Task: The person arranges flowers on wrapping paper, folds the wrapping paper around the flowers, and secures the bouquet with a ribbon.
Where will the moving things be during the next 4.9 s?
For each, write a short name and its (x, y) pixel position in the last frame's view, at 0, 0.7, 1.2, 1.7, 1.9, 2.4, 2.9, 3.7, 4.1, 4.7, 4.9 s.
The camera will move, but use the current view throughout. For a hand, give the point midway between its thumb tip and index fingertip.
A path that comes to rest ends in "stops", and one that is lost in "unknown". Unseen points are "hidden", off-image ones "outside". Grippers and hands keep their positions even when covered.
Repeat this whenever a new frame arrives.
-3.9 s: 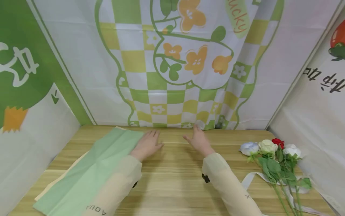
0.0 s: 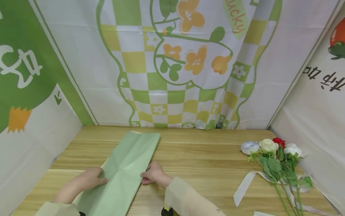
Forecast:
green and tan wrapping paper: (123, 174) (139, 175) (145, 175) (152, 172) (155, 172) (160, 176) (171, 174) (177, 176) stops
left hand: (103, 176) (119, 173) (122, 167) (129, 168) (136, 163) (161, 152) (171, 165) (151, 190) (151, 190) (148, 187) (148, 185)
right hand: (139, 173) (157, 173) (162, 174) (168, 168) (169, 165) (180, 152) (201, 146) (215, 177) (216, 176) (206, 172) (205, 174)

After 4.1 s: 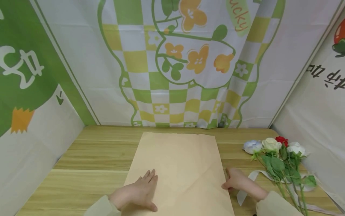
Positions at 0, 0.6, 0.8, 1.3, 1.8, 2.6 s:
left hand: (154, 190) (150, 187) (150, 185) (149, 180) (145, 179) (144, 180)
right hand: (219, 176) (209, 171) (208, 173) (209, 178) (210, 183) (219, 178)

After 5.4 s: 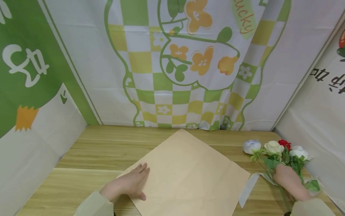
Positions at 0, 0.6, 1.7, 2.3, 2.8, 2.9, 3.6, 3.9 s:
pale blue flower: (271, 169) (255, 162) (199, 149) (182, 147) (177, 151) (176, 151) (174, 156) (174, 155)
right hand: (269, 172) (248, 156) (195, 143) (175, 140) (173, 144) (172, 146) (170, 148) (170, 150)

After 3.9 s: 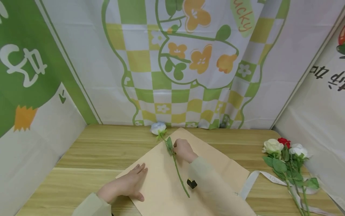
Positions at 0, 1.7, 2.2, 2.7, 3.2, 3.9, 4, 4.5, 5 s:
cream rose: (284, 170) hidden hidden (267, 162) (241, 148) (204, 144) (201, 143) (188, 146) (180, 150)

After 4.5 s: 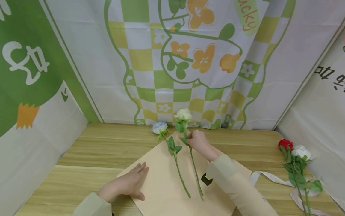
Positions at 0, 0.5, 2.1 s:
cream rose: (190, 146) (182, 150) (180, 154)
right hand: (183, 141) (178, 144) (198, 146)

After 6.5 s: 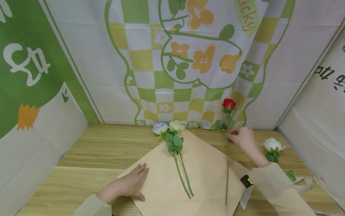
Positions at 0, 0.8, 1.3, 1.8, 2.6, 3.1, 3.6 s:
red rose: (228, 146) (197, 148) (190, 150) (186, 154) (189, 157) stops
right hand: (221, 134) (190, 136) (185, 140) (184, 145) (189, 146) (191, 148) (206, 147)

